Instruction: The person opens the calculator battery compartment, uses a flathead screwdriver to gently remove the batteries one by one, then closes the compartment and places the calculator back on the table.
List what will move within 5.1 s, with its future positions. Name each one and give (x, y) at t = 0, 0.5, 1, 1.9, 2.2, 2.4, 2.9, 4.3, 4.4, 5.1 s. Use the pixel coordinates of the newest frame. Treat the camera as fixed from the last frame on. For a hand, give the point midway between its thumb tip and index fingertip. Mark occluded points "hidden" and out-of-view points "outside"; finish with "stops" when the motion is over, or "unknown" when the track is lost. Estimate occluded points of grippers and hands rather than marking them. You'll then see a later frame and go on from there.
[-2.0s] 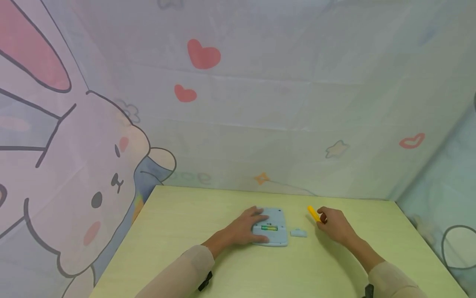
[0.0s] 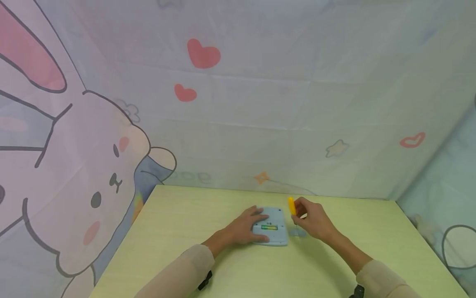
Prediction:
yellow-handled screwdriver: (294, 214) (290, 213) (286, 210) (285, 211) (285, 211) (283, 213) (284, 212) (290, 212) (292, 212) (286, 211)
right hand: (287, 209) (284, 208) (281, 204) (279, 207) (279, 208) (277, 209) (276, 211) (279, 212) (281, 211) (276, 210)

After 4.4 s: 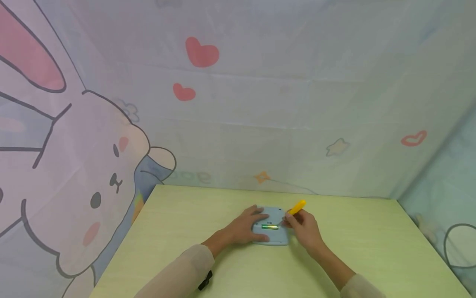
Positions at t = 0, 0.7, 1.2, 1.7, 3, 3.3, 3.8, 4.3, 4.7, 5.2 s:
yellow-handled screwdriver: (292, 212) (286, 211) (284, 212) (288, 211) (293, 210) (291, 209) (290, 212) (292, 216) (296, 216) (302, 216)
right hand: (281, 211) (276, 209) (275, 212) (278, 212) (282, 208) (280, 208) (281, 210) (286, 212) (289, 213) (294, 213)

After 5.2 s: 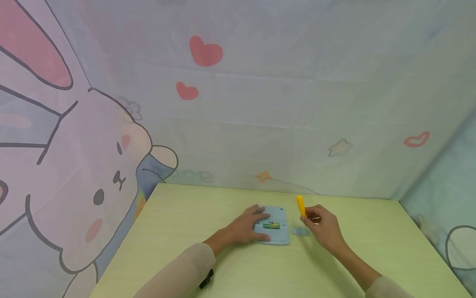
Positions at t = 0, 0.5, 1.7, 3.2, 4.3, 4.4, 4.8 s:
yellow-handled screwdriver: (303, 214) (309, 213) (317, 216) (318, 228) stops
right hand: (296, 211) (301, 210) (310, 213) (311, 224) (311, 225) (311, 225) (313, 222)

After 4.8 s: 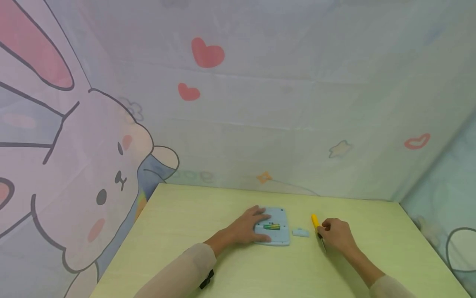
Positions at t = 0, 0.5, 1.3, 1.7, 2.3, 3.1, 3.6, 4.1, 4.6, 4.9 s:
right hand: (313, 223) (311, 218) (298, 219) (291, 219) (282, 219) (275, 219) (273, 221) stops

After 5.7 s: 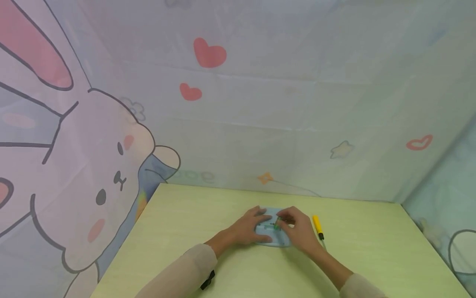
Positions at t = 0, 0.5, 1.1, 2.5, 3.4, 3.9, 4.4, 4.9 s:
green and gold battery: (277, 225) (284, 228) (289, 230) (301, 235) (303, 241) (303, 244) stops
right hand: (274, 214) (279, 217) (283, 218) (294, 223) (297, 228) (297, 230) stops

